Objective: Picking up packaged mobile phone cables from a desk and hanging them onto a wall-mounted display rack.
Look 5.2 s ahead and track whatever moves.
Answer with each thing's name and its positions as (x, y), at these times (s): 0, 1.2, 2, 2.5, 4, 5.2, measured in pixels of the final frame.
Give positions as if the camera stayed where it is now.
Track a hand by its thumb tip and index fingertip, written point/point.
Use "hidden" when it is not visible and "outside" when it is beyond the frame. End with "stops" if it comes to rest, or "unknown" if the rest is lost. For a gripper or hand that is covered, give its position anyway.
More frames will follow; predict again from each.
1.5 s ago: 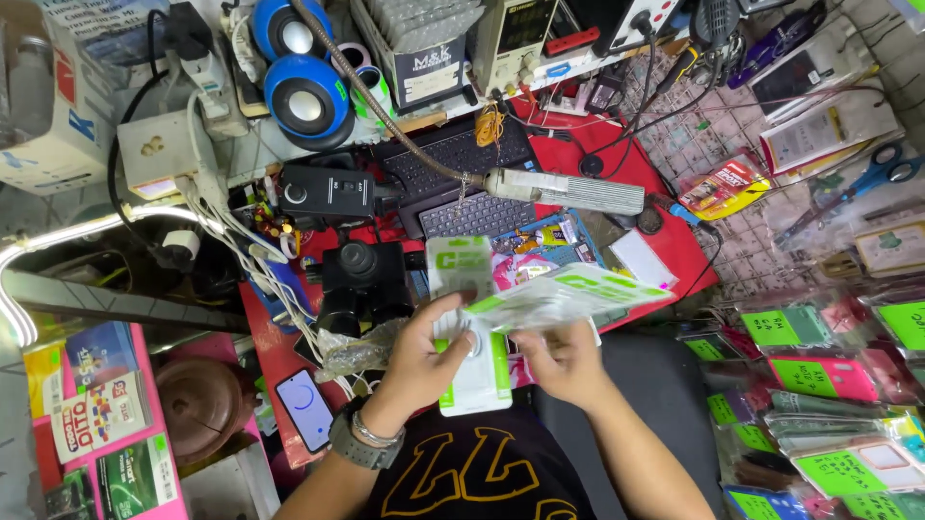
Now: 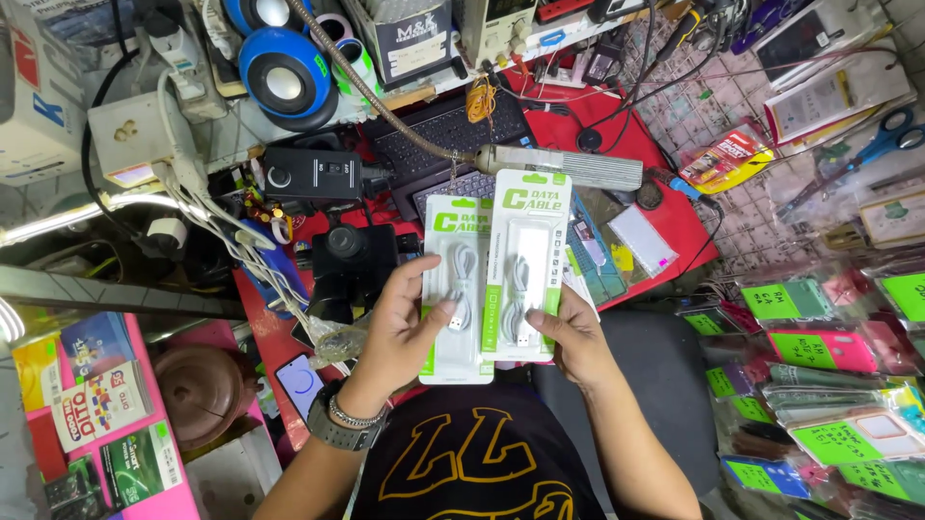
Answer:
white and green data cable pack: (457, 292) (444, 297) (437, 350) (450, 350) (423, 378) (439, 356)
white and green data cable pack: (526, 266) (516, 293) (497, 325) (505, 321) (482, 346) (498, 330)
left hand: (451, 303)/(439, 258) (436, 326)/(411, 290) (401, 274)/(425, 266) (413, 276)/(420, 274) (439, 280)/(457, 290) (419, 207)/(417, 214)
right hand: (529, 313)/(523, 288) (517, 345)/(512, 311) (514, 370)/(502, 351) (521, 370)/(504, 339) (501, 391)/(483, 367) (516, 378)/(496, 345)

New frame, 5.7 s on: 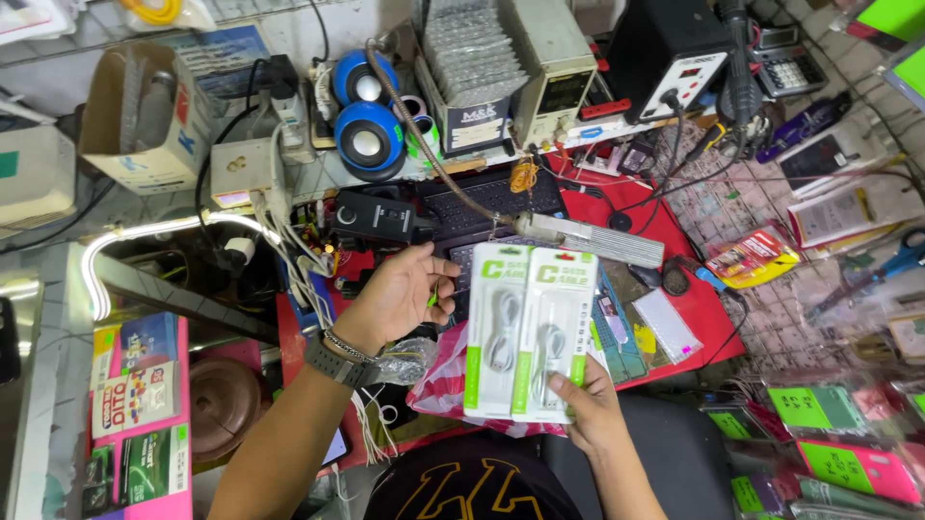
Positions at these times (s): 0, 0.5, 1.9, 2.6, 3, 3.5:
white and green data cable pack: (496, 331) (454, 336) (272, 469) (163, 398) (232, 290) (163, 164)
white and green data cable pack: (555, 335) (507, 324) (303, 414) (311, 312) (409, 275) (420, 215)
small green sticker: (432, 299) hidden outside hidden hidden hidden
left hand: (430, 245)/(455, 274) (268, 341)/(300, 323) outside (188, 452)/(80, 393) (254, 333)/(180, 259) (208, 243)/(91, 126)
right hand: (550, 382)/(548, 344) (517, 372)/(506, 331) (337, 437)/(314, 416) (326, 372)/(332, 323) (417, 326)/(427, 268) (437, 270)/(452, 255)

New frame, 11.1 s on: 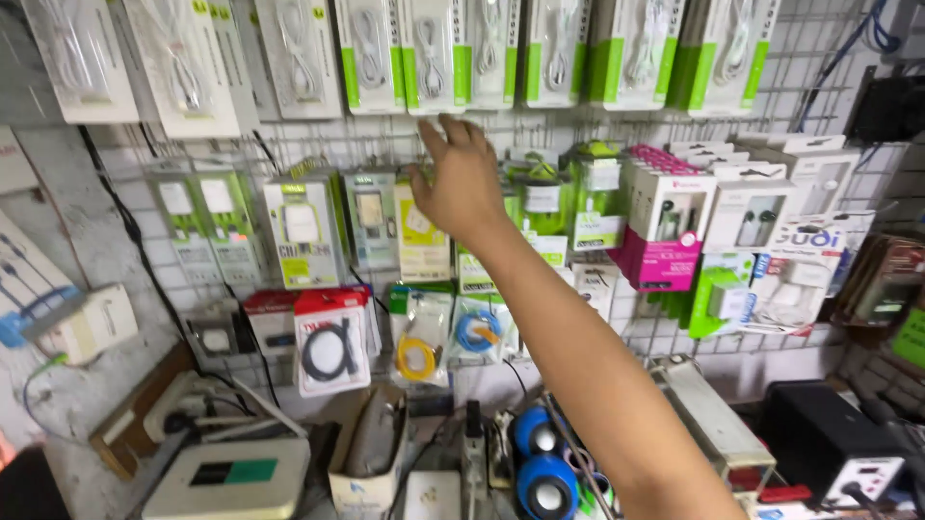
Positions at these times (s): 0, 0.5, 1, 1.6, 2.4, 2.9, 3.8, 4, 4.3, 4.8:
right hand: (414, 173)/(423, 127) outside outside outside outside outside outside outside outside outside

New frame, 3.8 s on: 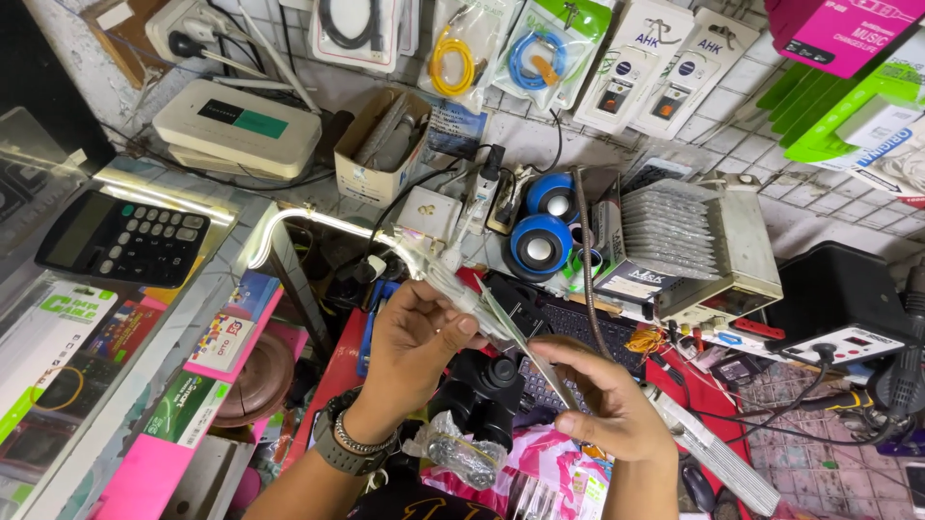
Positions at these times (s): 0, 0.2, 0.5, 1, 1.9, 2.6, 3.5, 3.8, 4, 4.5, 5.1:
white and green data cable pack: (520, 344) (511, 336) (513, 336) (517, 331) (530, 325) (546, 321) (569, 323) (549, 335) (547, 341) (523, 354) (520, 349)
left hand: (468, 322)/(449, 306) (468, 314)/(449, 301) (468, 305)/(448, 295) (491, 326)/(467, 309) (536, 366)/(522, 347) (555, 373)/(533, 354) (550, 377)/(528, 358) (536, 363)/(525, 330) (521, 354)/(526, 341) (491, 337)/(488, 348) (488, 335)/(484, 347)
right hand: (560, 417)/(533, 349) (567, 409)/(534, 345) (564, 409)/(528, 345) (564, 410)/(535, 344) (563, 385)/(536, 326) (574, 364)/(549, 316) (604, 361)/(571, 362) (589, 373)/(552, 363) (557, 388)/(543, 367) (538, 402)/(527, 383) (525, 407)/(522, 387)

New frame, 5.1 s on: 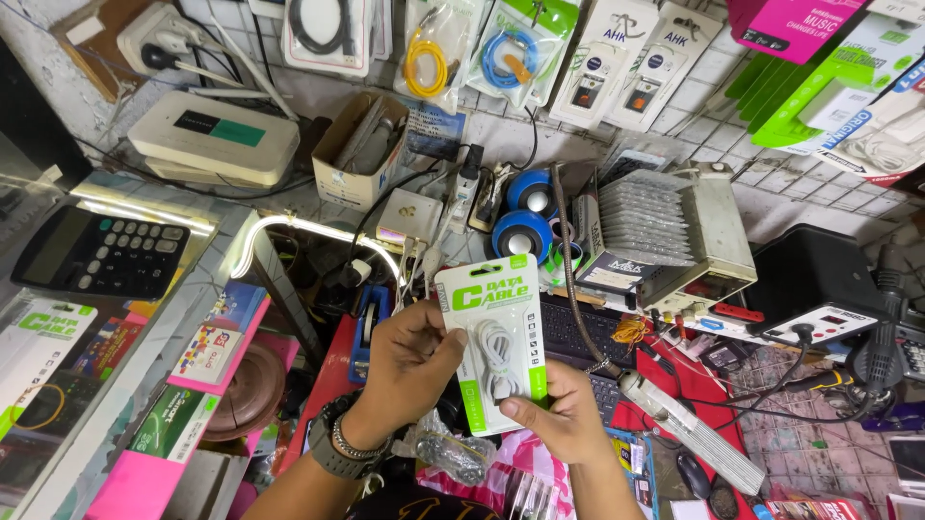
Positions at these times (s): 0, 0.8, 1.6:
white and green data cable pack: (496, 345) (505, 295) (514, 264)
left hand: (462, 332)/(458, 344) (496, 359)/(480, 276) (358, 299)/(418, 276)
right hand: (504, 403)/(501, 383) (504, 374)/(552, 305) (466, 361)/(493, 329)

